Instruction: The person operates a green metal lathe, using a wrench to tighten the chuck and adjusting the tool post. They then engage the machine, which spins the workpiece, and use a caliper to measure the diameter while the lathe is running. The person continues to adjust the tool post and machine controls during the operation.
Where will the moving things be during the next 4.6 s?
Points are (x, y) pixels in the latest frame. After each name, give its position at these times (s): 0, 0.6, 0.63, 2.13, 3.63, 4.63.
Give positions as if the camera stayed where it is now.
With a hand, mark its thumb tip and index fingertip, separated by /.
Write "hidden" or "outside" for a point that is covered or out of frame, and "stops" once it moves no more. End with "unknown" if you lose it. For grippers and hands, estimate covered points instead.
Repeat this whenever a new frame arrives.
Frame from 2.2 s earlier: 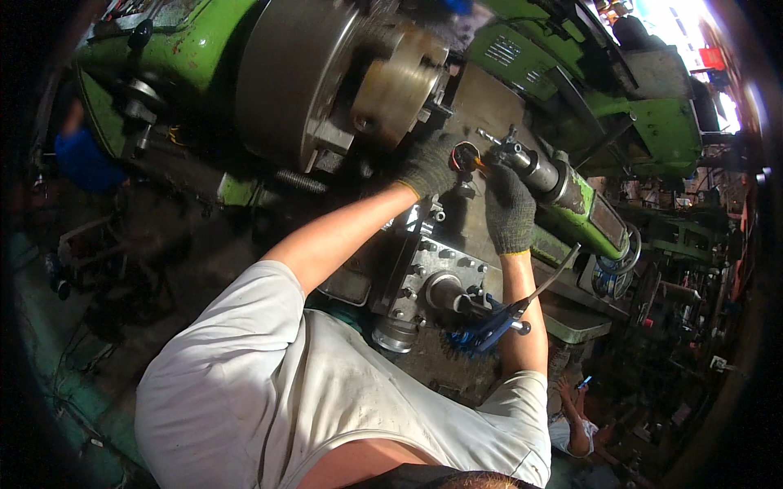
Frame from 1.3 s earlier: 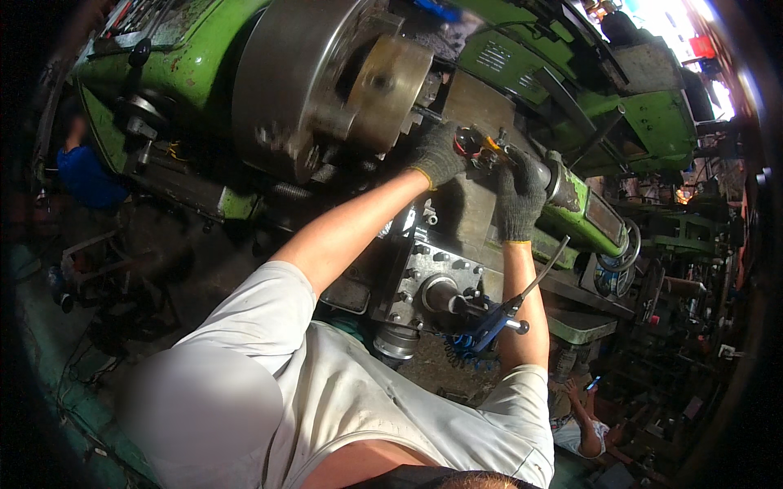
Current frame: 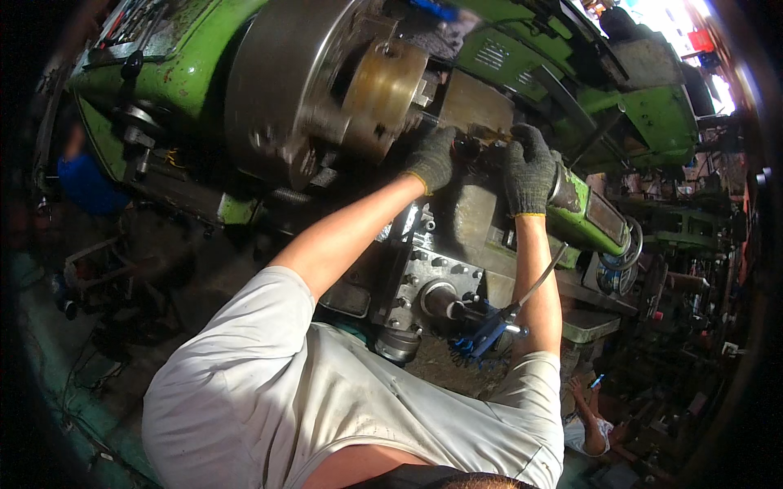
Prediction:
small red oil can: (465, 145) (464, 147) (463, 146) (468, 149) (462, 151) (448, 210)
small yellow-handled brush: (499, 142) (502, 143) (501, 144) (501, 143) (491, 144) (463, 216)
left hand: (449, 151)/(458, 137) (457, 153)/(461, 136) (455, 152)/(460, 136) (473, 159)/(468, 141) (452, 153)/(456, 136) (433, 204)/(441, 182)
right hand: (517, 144)/(520, 129) (526, 142)/(527, 130) (526, 143)/(527, 132) (518, 165)/(522, 148) (500, 160)/(510, 141) (491, 258)/(513, 231)

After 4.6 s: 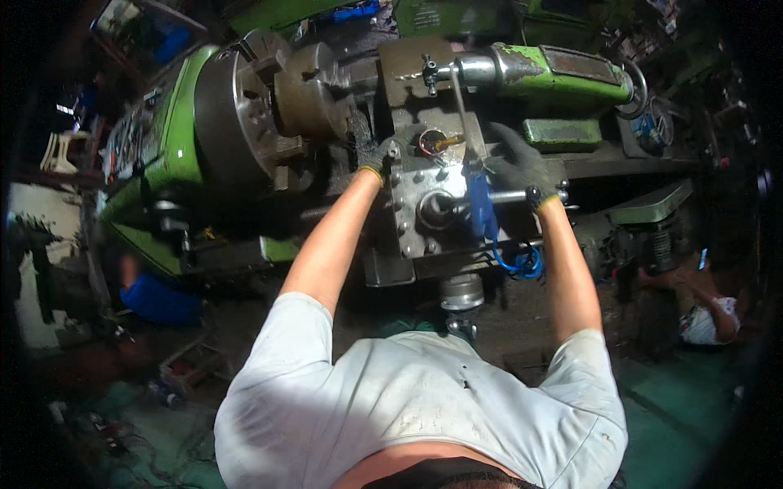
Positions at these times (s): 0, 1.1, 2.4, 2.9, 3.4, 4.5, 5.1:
left hand: (428, 153)/(428, 133) (372, 203)/(370, 205) (361, 215)/(361, 216) (384, 200)/(380, 203) (379, 195)/(374, 198) (368, 213)/(362, 210) (400, 207)/(389, 204)
right hand: (495, 164)/(502, 131) (631, 132)/(633, 127) (614, 215)/(611, 215) (601, 279)/(602, 276) (605, 251)/(606, 246) (624, 106)/(627, 95) (647, 88)/(625, 84)

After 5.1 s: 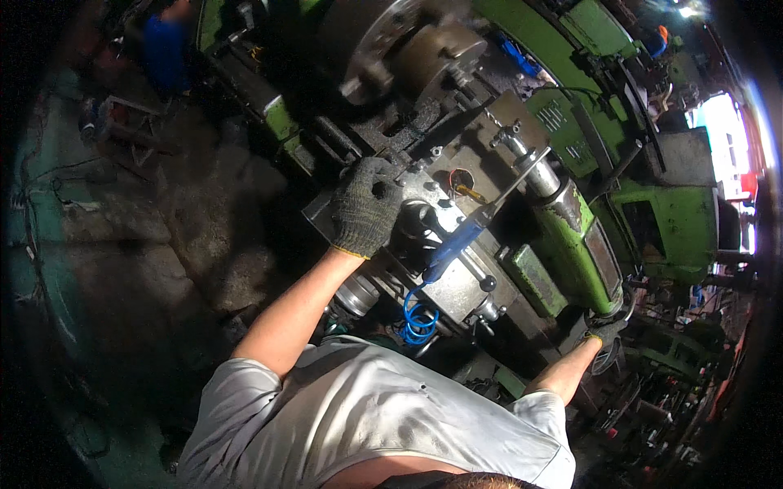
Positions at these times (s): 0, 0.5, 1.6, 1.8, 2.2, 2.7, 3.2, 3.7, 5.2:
left hand: (391, 182)/(387, 170) (394, 181)/(388, 170) (397, 183)/(389, 175) (396, 183)/(389, 175) (397, 184)/(390, 177) (397, 185)/(392, 178) (395, 187)/(390, 180) (352, 192)/(346, 180) outside
right hand: (628, 317)/(616, 298) (628, 309)/(621, 299) (630, 307)/(620, 304) (630, 308)/(622, 304) (631, 303)/(627, 295) (632, 300)/(626, 287) (628, 302)/(617, 289) (530, 318)/(534, 320) (510, 349)/(517, 341)

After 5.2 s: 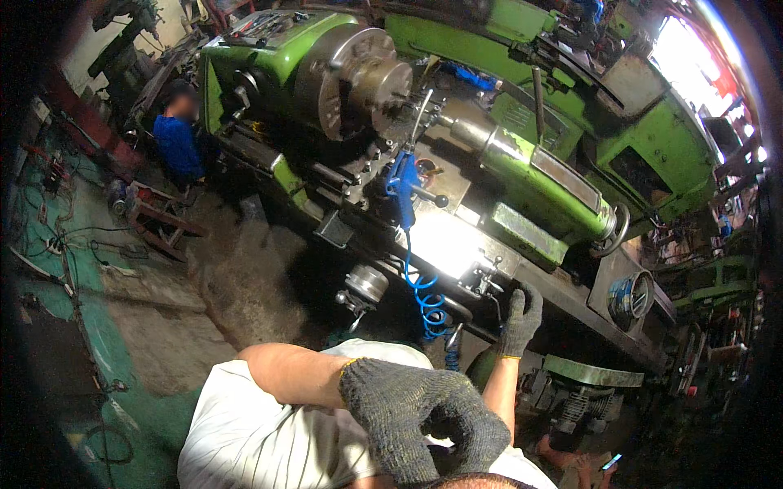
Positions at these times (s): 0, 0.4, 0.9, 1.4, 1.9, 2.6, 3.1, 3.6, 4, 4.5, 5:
left hand: outside/(467, 469) outside/(478, 472) (462, 459)/(494, 423) (419, 456)/(458, 420) (326, 474)/(350, 469) (314, 237)/(316, 240) (297, 312)/(293, 312) (303, 260)/(303, 254) (293, 198)/(300, 202) (304, 201)/(301, 202) (300, 200)/(301, 198)
right hand: (518, 291)/(525, 285) (517, 283)/(522, 277) (516, 269)/(520, 261) (511, 272)/(518, 265) (497, 269)/(502, 259) (466, 169)/(477, 170) (450, 173)/(455, 174) (499, 319)/(506, 314) (390, 446)/(399, 437) (398, 419)/(403, 421) (399, 415)/(404, 417)

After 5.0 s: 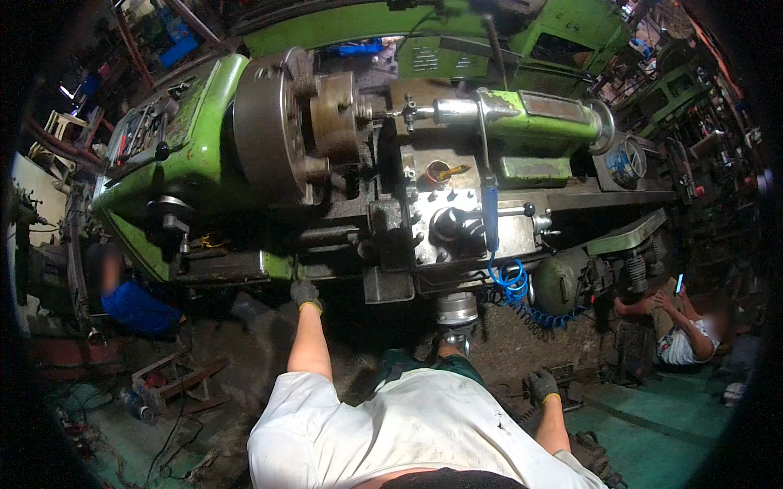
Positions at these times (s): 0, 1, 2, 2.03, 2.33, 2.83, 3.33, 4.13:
blue air blow gun: (491, 214) (491, 214) (595, 146) (587, 137) (441, 117) (423, 127) (424, 126) (428, 135)
thin metal control lever with knob: (297, 270) (308, 285) (320, 294) stops
left hand: (303, 276)/(301, 273) (347, 292)/(337, 291) (476, 211)/(460, 201) (474, 210)/(458, 201) (467, 207)/(454, 199) stops
right hand: (530, 376)/(533, 374) (523, 268)/(552, 235) (584, 117)/(563, 111) (573, 112)/(554, 107) (427, 120)/(424, 111) (415, 139)/(414, 123) (414, 136)/(410, 119) (422, 149)/(420, 125)

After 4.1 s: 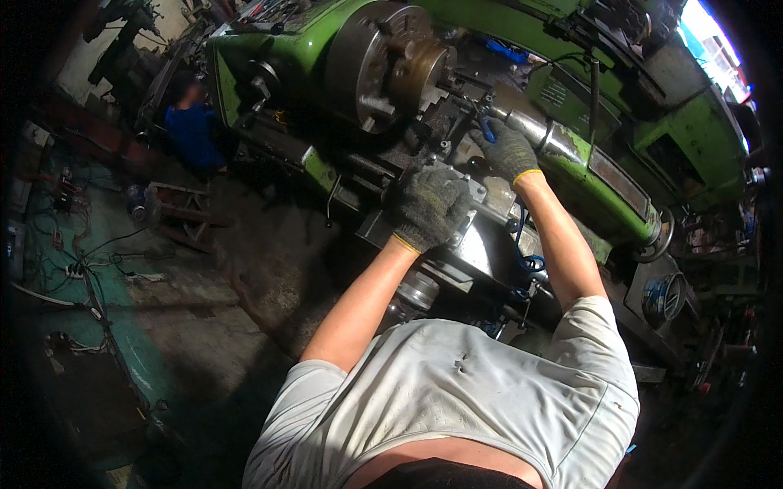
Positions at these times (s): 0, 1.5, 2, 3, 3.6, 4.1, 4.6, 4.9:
small yellow-handled brush: (490, 173) (490, 173) (490, 173) (490, 173) (487, 158) (492, 97) (477, 96) (470, 95)
blue air blow gun: (487, 130) (526, 130) (526, 122) (475, 196) stops
thin metal control lever with knob: (332, 203) (332, 203) (332, 203) (334, 190) (327, 189) (314, 164) stops
left hand: (467, 196)/(466, 183) (468, 196)/(466, 185) (463, 201)/(463, 187) (339, 212)/(332, 214) (324, 204)/(332, 210) (339, 209)/(330, 206) (380, 205)/(372, 191) (443, 205)/(443, 165)
right hand: (475, 137)/(488, 120) (508, 105)/(505, 112) (502, 112)/(501, 111) (504, 174)/(523, 165) (505, 168)/(506, 166) (507, 99)/(510, 94) (489, 99)/(493, 89) (479, 107)/(484, 96)

